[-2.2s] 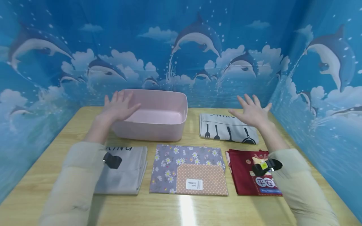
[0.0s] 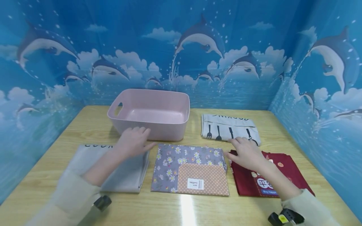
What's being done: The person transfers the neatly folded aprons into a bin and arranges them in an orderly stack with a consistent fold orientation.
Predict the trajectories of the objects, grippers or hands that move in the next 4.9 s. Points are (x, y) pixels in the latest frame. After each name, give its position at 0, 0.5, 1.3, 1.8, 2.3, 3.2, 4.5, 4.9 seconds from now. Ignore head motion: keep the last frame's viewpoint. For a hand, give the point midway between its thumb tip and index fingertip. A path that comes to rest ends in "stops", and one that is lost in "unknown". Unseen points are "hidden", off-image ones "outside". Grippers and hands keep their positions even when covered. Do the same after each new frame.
left hand: (151, 142) (156, 148) (157, 157) (160, 156) (161, 154) (159, 151) (157, 157) (152, 154)
right hand: (227, 147) (222, 154) (220, 159) (220, 161) (220, 161) (223, 158) (222, 160) (220, 158)

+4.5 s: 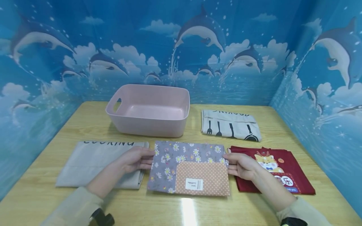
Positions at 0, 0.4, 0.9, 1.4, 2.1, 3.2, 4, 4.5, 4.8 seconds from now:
purple floral apron with orange pocket: (189, 166) (186, 164) (181, 161) (180, 158) (174, 145) (167, 119) (159, 107) (156, 103) (155, 100)
left hand: (156, 154) (151, 151) (147, 147) (144, 144) (136, 129) (132, 106) (125, 94) (124, 90) (123, 88)
right hand: (223, 157) (221, 155) (217, 154) (216, 149) (213, 135) (207, 109) (200, 97) (194, 92) (192, 90)

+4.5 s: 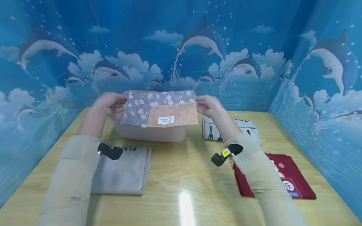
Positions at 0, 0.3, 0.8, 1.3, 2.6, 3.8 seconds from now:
purple floral apron with orange pocket: (159, 108) (159, 105) (156, 104) (155, 106) (157, 118) (157, 118)
left hand: (128, 96) (127, 94) (126, 91) (127, 93) (128, 100) (129, 117)
right hand: (196, 98) (194, 95) (191, 96) (187, 98) (182, 101) (179, 123)

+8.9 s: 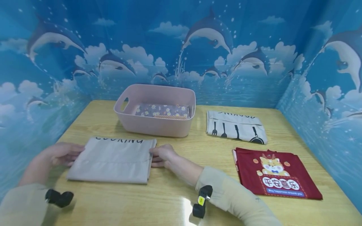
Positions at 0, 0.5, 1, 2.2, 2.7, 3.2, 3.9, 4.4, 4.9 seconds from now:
gray apron with COOKING lettering: (115, 159) (115, 158) (120, 156) (127, 150) (125, 148) (125, 141) (134, 127) (142, 120) (150, 112)
right hand: (149, 151) (150, 153) (155, 150) (161, 146) (161, 143) (163, 137) (172, 123) (179, 117) (186, 108)

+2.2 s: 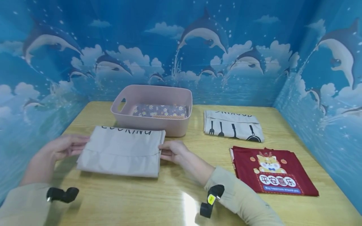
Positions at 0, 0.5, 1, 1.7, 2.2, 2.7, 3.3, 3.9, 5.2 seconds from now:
gray apron with COOKING lettering: (124, 150) (122, 148) (122, 141) (130, 127) (138, 120) (146, 111) (150, 107) (151, 103) (157, 112)
left hand: (90, 139) (86, 136) (84, 128) (92, 114) (102, 107) (111, 99) (117, 96) (118, 91) (123, 90)
right hand: (158, 145) (158, 143) (159, 137) (169, 123) (176, 117) (182, 107) (184, 101) (184, 96) (187, 93)

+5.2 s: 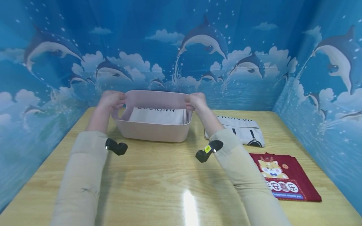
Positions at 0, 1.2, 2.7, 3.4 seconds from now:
left hand: (124, 95) (145, 109) (196, 156) (225, 165)
right hand: (187, 98) (192, 111) (216, 134) (249, 148)

